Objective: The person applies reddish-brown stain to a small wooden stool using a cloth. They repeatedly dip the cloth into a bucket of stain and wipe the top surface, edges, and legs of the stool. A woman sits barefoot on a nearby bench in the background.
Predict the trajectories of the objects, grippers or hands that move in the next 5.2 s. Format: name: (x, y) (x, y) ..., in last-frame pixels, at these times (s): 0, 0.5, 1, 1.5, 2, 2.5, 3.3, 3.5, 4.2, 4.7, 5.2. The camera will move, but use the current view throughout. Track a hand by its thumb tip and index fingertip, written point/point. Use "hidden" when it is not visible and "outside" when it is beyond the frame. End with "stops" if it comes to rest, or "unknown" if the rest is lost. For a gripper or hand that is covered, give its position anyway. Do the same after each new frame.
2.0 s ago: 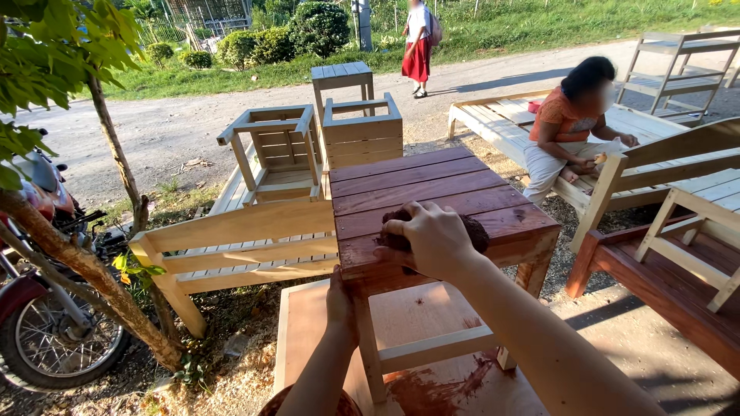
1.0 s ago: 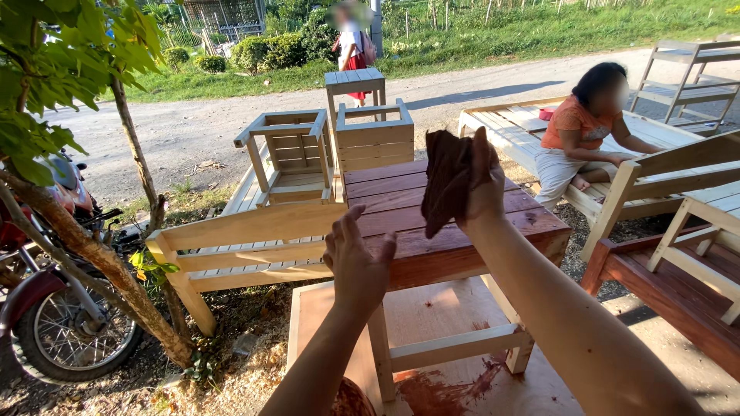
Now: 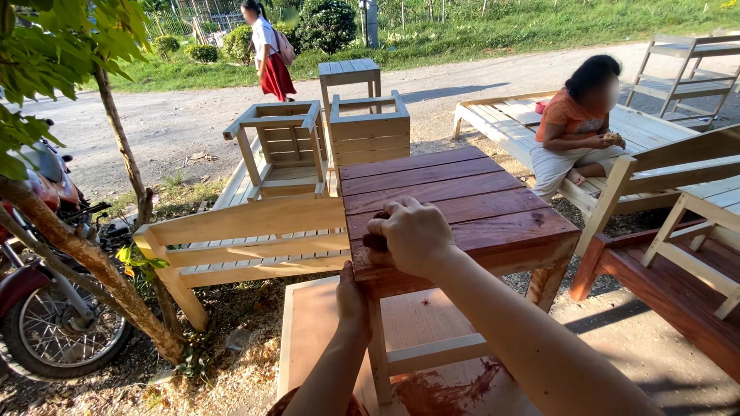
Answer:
dark stain-soaked cloth: (387, 235) (412, 234) (489, 214) (533, 183) (484, 220) (347, 245) (419, 235) (433, 263) (475, 286) (486, 304) (491, 311)
small wooden stool with reddish stained top: (451, 252) (450, 254) (436, 254) (435, 252) (442, 249) (435, 243) (429, 241) stops
left hand: (344, 257)/(367, 250) (345, 259)/(370, 255) (335, 261)/(356, 256) (333, 263)/(354, 259) (340, 261)/(367, 263) (348, 258)/(365, 250) (445, 269)/(412, 208) (444, 279)/(428, 224) (416, 268)/(420, 270) (428, 275)/(470, 300) (469, 284)/(478, 280)
right hand: (370, 258)/(375, 231) (397, 253)/(402, 225) (473, 231)/(481, 208) (509, 200)/(527, 179) (434, 229)/(450, 206) (303, 270)/(308, 241) (442, 251)/(434, 190) (456, 263)/(468, 208) (531, 256)/(513, 238) (489, 274)/(480, 248) (533, 286)/(502, 267)

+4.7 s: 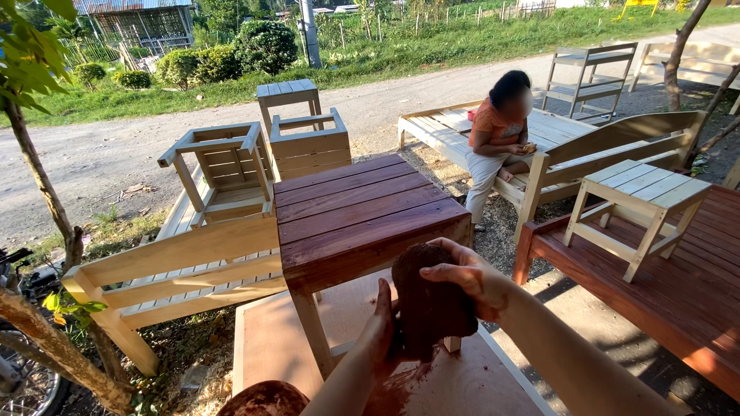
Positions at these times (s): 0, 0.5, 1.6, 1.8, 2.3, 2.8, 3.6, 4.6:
dark stain-soaked cloth: (430, 300) (434, 306) (439, 196) (428, 207) (311, 247) (328, 232) (460, 228) (336, 288)
left hand: (377, 282)/(418, 301) (412, 284)/(421, 280) (263, 265)/(299, 254) (255, 270)/(298, 255) (241, 287)/(275, 275) (255, 274)/(280, 271) (273, 268)/(306, 260) (265, 275)/(307, 266)
right hand: (427, 272)/(419, 250) (465, 279)/(441, 266) (417, 212)/(430, 187) (399, 227)/(404, 194) (280, 281)/(286, 242) (360, 218)/(336, 214) (451, 212)/(511, 206) (299, 320)/(321, 275)

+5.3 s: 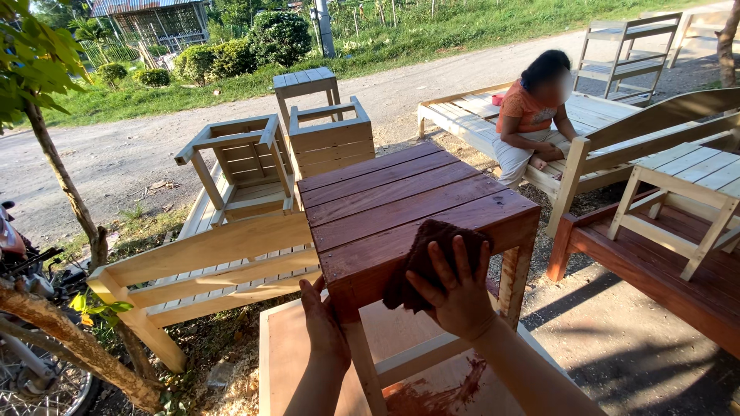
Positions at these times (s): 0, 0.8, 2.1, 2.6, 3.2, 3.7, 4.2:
dark stain-soaked cloth: (434, 263) (502, 235) (518, 277) (503, 288) (506, 271) (505, 266) (495, 345)
small wooden stool with reddish stained top: (416, 248) (391, 253) (388, 258) stops
left hand: (301, 284)/(329, 273) (266, 298)/(292, 284) (445, 329)/(428, 296) (443, 327)/(424, 306) stops
right hand: (410, 303)/(406, 273) (498, 239)/(520, 201) (518, 275)/(542, 248) (502, 284)/(520, 259) (505, 264)/(527, 241) (500, 267)/(528, 249) (491, 341)/(518, 322)

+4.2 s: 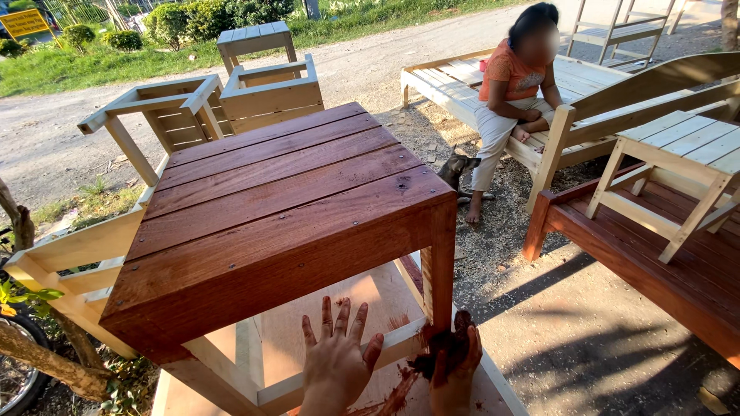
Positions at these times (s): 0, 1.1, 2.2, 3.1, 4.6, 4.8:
dark stain-soaked cloth: (445, 349) (454, 369) (460, 358) (456, 367) (450, 328) (448, 310)
right hand: (441, 343)/(474, 322) (466, 342)/(453, 339) (444, 365)/(486, 349) (440, 370)/(479, 365) (444, 332)/(458, 308) (443, 307)/(458, 281)

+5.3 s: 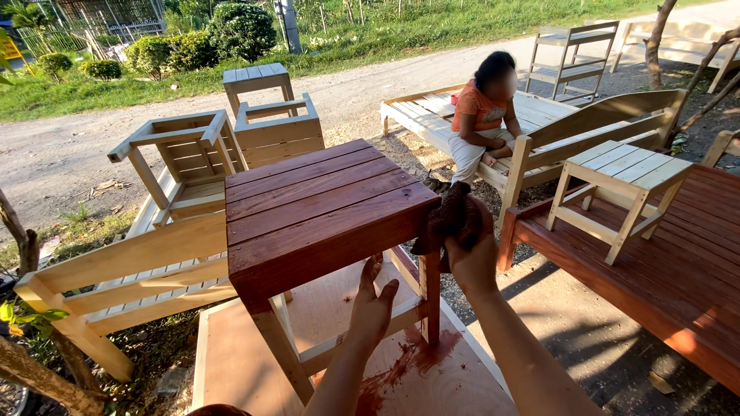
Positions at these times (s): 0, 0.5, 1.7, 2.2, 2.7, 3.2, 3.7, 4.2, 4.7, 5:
dark stain-soaked cloth: (449, 222) (432, 258) (433, 335) (454, 273) (414, 209) (434, 228) (437, 303) (441, 350) (432, 349) (436, 327)
left hand: (398, 276)/(374, 249) (382, 302)/(367, 281) (388, 321)/(374, 303) (396, 313)/(395, 296) (364, 278)/(363, 251) (377, 312)/(380, 291) (384, 332)/(385, 312) (373, 339)/(372, 320) stops
right hand: (442, 232)/(468, 193) (431, 273)/(446, 238) (422, 343)/(441, 310) (448, 274)/(455, 251) (404, 206)/(412, 181) (427, 229)/(439, 211) (433, 307)/(440, 284) (435, 355)/(441, 331) (436, 339)/(463, 325) (435, 317)/(449, 304)

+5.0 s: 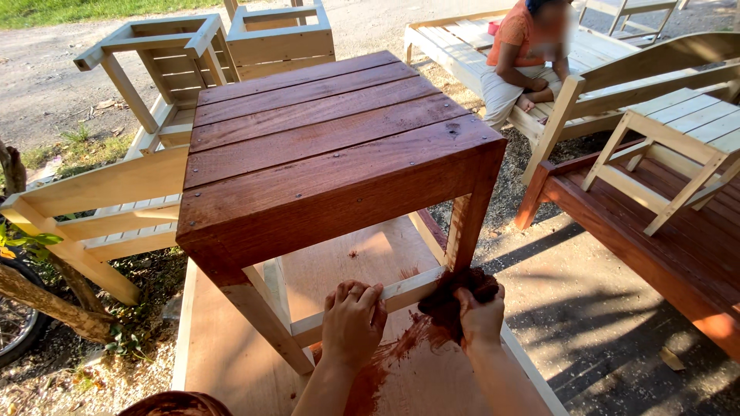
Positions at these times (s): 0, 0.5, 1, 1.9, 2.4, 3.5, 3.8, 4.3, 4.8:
dark stain-soaked cloth: (458, 297) (473, 231) (462, 184) (275, 249) (238, 249) (281, 255) (296, 282) (280, 295) (256, 259)
round bucket of reddish-brown stain: (176, 407) (176, 407) (176, 407) (176, 407) (176, 407) (176, 407) (176, 407) outside (211, 345)
left hand: (382, 303)/(378, 287) (375, 301)/(376, 276) (247, 256)/(191, 232) (189, 258)/(236, 222) (183, 261)/(239, 239) (272, 322)/(232, 295) (217, 369)/(221, 344) (198, 361)/(218, 353) (190, 283)/(200, 288)
right hand: (459, 285)/(477, 272) (470, 222)/(495, 200) (432, 184)/(519, 149) (252, 256)/(276, 223) (237, 274)/(238, 197) (266, 275)/(248, 234) (280, 303)/(253, 271) (278, 307)/(250, 279) (242, 259)/(253, 234)

